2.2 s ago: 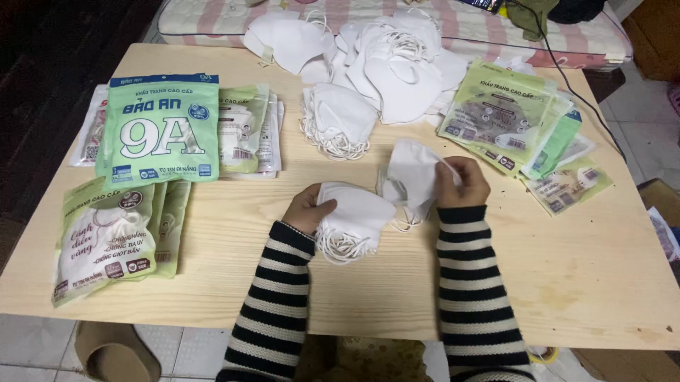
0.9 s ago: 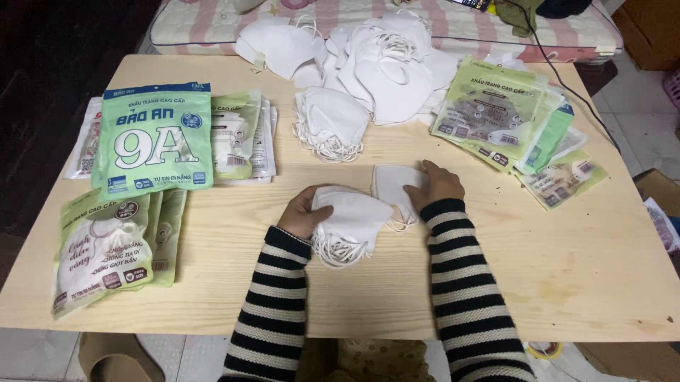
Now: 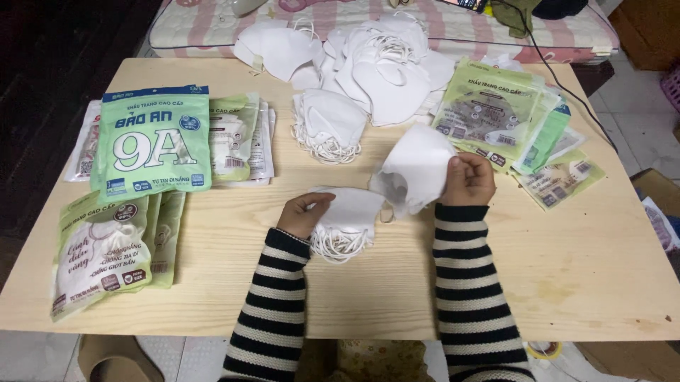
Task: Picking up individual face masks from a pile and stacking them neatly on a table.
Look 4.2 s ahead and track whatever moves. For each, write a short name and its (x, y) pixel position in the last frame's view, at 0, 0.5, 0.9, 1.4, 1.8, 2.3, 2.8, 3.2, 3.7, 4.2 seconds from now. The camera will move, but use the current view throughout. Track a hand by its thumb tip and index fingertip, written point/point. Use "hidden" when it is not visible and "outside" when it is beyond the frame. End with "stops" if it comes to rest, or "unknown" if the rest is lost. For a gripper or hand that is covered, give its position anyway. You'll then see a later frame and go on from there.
stack of white face masks: (345, 221) (341, 229) (342, 226) (349, 223) (356, 222) (352, 215) (350, 219) (343, 221) (334, 217) (364, 205)
small stack of white face masks: hidden hidden hidden hidden hidden hidden hidden hidden (281, 179) (334, 207)
white face mask: (414, 170) (352, 199) (373, 186) (357, 204) (357, 208) hidden hidden hidden hidden hidden
white face mask: hidden (398, 175) (398, 175) (398, 175) (398, 175) (400, 185) (413, 165) (345, 212) hidden hidden
left hand: (327, 200)/(331, 193) (307, 180)/(327, 195) (323, 192)/(326, 190) (318, 186)/(324, 186) (336, 196)/(339, 188) (319, 190)/(322, 187) (327, 193)/(327, 178) (330, 193)/(332, 192) (249, 178)/(255, 172) (312, 187)/(316, 183)
right hand: (461, 158)/(464, 157) (378, 184)/(380, 179) (413, 168)/(414, 168) (388, 183)/(388, 177) (378, 187)/(378, 183) (407, 190)/(425, 171) (428, 165)/(435, 159) (355, 207)/(360, 185) (320, 248)/(315, 232) (403, 178)/(396, 176)

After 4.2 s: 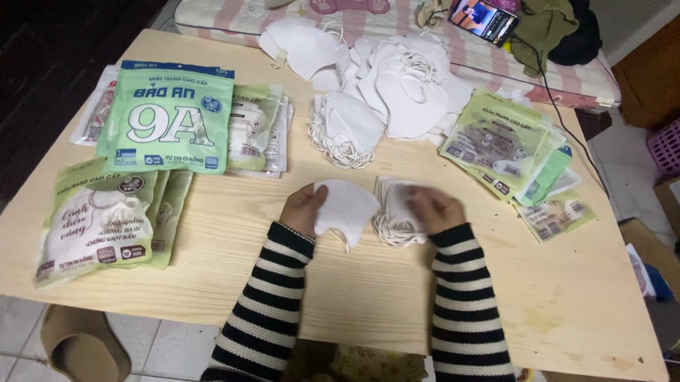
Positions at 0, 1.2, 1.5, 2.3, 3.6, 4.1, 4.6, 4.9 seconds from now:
white face mask: hidden (372, 218) (356, 223) hidden hidden hidden hidden hidden
white face mask: hidden hidden hidden hidden hidden (408, 201) (373, 219) (353, 220)
left hand: (327, 187)/(330, 184) (331, 190)/(341, 189) (338, 191)/(348, 191) (322, 186)/(330, 184) (325, 188)/(334, 185) (327, 188)/(334, 188) stops
right hand: (418, 192)/(411, 188) (388, 204)/(394, 194) (375, 207)/(379, 203) (415, 206)/(426, 193) (415, 196)/(430, 179) (430, 188)/(437, 187) (398, 197)/(406, 190) (380, 201)/(386, 197)

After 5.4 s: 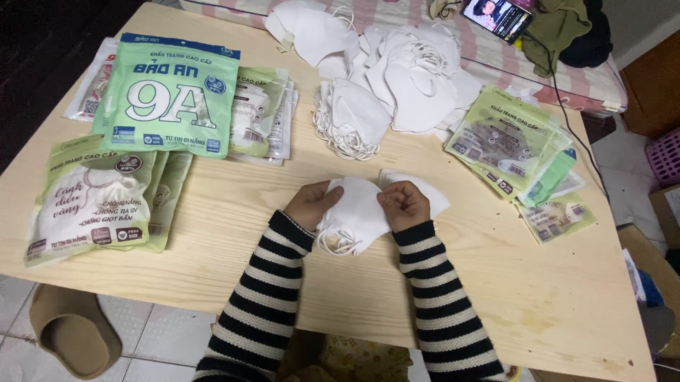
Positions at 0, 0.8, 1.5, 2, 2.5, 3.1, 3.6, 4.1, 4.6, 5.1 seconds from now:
white face mask: hidden hidden (411, 193) (424, 184) (357, 212) hidden hidden hidden hidden hidden
white face mask: hidden hidden hidden hidden hidden hidden (406, 195) (410, 195) (411, 208) (358, 214)
left hand: (343, 187)/(351, 190) (342, 185)/(352, 186) (339, 185)/(346, 184) (333, 186)/(340, 184) (341, 183)/(350, 185) (338, 192)/(337, 165) (335, 194)/(349, 187) (339, 194)/(348, 184) (339, 181)/(345, 181) (340, 183)/(348, 187)
right hand: (377, 195)/(384, 192) (374, 198)/(380, 194) (412, 197)/(437, 175) (459, 175)/(466, 177) (378, 194)/(385, 191) (412, 197)/(436, 178) (418, 196)/(432, 183) (434, 186)/(438, 182) (435, 185)/(443, 178) (385, 193)/(389, 191)

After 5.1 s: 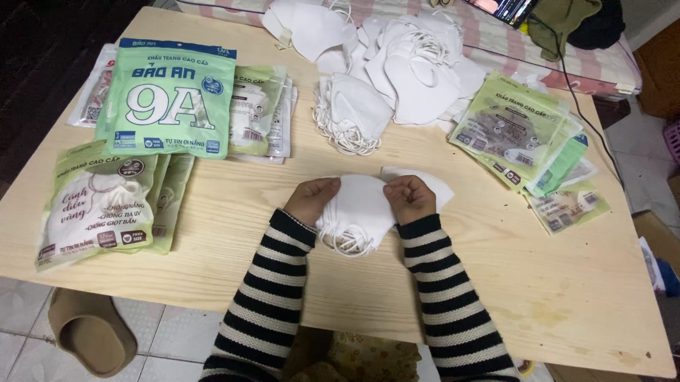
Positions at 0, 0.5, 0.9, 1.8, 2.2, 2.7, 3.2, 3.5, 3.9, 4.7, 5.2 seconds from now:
white face mask: (359, 210) (386, 206) (359, 214) hidden hidden hidden hidden hidden hidden hidden hidden
white face mask: hidden hidden hidden (409, 188) (420, 180) (365, 211) hidden hidden hidden hidden hidden
white face mask: hidden hidden hidden hidden hidden hidden hidden (411, 192) (421, 176) hidden hidden
left hand: (339, 179)/(347, 183) (336, 177)/(343, 185) (349, 188)/(349, 191) (337, 191)/(348, 184) (339, 183)/(345, 180) (348, 190)/(347, 189) (340, 188)/(337, 185) (332, 181)/(333, 175) (332, 178)/(341, 170) (337, 182)/(347, 180) (341, 183)/(349, 182)
right hand: (386, 187)/(391, 185) (407, 181)/(413, 177) (379, 189)/(384, 186) (423, 186)/(434, 177) (447, 171)/(456, 168) (393, 186)/(395, 181) (417, 193)/(440, 170) (433, 186)/(440, 178) (454, 171)/(462, 170) (420, 181)/(424, 173) (420, 190)/(435, 173)

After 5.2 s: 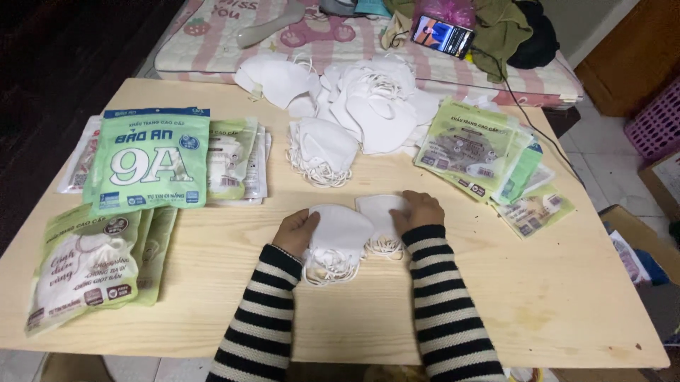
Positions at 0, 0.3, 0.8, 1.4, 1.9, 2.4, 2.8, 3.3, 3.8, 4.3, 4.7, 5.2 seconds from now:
small stack of white face masks: (336, 242) (336, 242) (335, 241) (336, 248) (338, 240) (339, 239) (337, 238) (335, 229) (320, 191) (326, 223) (317, 239) (329, 236)
white face mask: (382, 213) (384, 211) (391, 217) (351, 229) (343, 230) hidden hidden hidden hidden hidden hidden hidden
white face mask: hidden hidden hidden hidden hidden hidden (379, 201) (340, 220) hidden hidden hidden hidden
white face mask: hidden hidden hidden hidden hidden hidden hidden hidden (375, 194) (380, 197) (361, 215) (332, 227)
left hand: (317, 214)/(325, 212) (316, 215)/(324, 214) (317, 213)/(324, 215) (319, 210)/(326, 210) (315, 209)/(323, 212) (324, 207)/(331, 208) (318, 212)/(322, 211) (321, 205)/(324, 199) (296, 169)/(301, 162) (311, 198)/(311, 197) (299, 215)/(306, 205) (302, 209)/(311, 209)
right hand: (393, 212)/(405, 194) (404, 197)/(410, 194) (407, 198)/(413, 192) (376, 208)/(379, 201) (366, 208)/(367, 202) (351, 218)/(359, 204) (404, 194)/(410, 192) (368, 194)/(372, 191) (368, 195)/(394, 177) (389, 192)/(401, 185) (375, 200)/(379, 191) (355, 208)/(358, 203)

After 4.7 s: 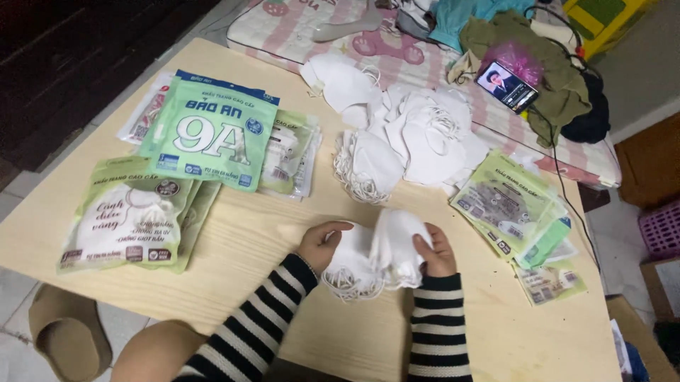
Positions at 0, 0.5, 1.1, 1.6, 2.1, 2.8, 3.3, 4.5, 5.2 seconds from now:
small stack of white face masks: (354, 262) (366, 259) (345, 243) (347, 266) (343, 258) (375, 262) (429, 253) (423, 253) (423, 253)
white face mask: (399, 245) (369, 252) (387, 244) (347, 260) (380, 242) hidden hidden hidden hidden
thin stack of white face masks: hidden hidden hidden hidden hidden (317, 238) (338, 258) (348, 272) (351, 275)
left hand: (340, 233)/(351, 225) (346, 229)/(355, 230) (308, 216)/(318, 214) (314, 238)/(323, 233) (307, 234)/(316, 229) (289, 217)/(293, 208) (316, 240)/(320, 236) (333, 248)/(340, 241) (339, 252)/(345, 247)
right hand: (418, 235)/(424, 225) (395, 237)/(398, 232) (409, 230)/(416, 225) (377, 246)/(381, 245) (412, 242)/(417, 238) (345, 261)/(352, 242) (401, 270)/(407, 249) (440, 238)/(441, 233) (383, 248)/(383, 244)

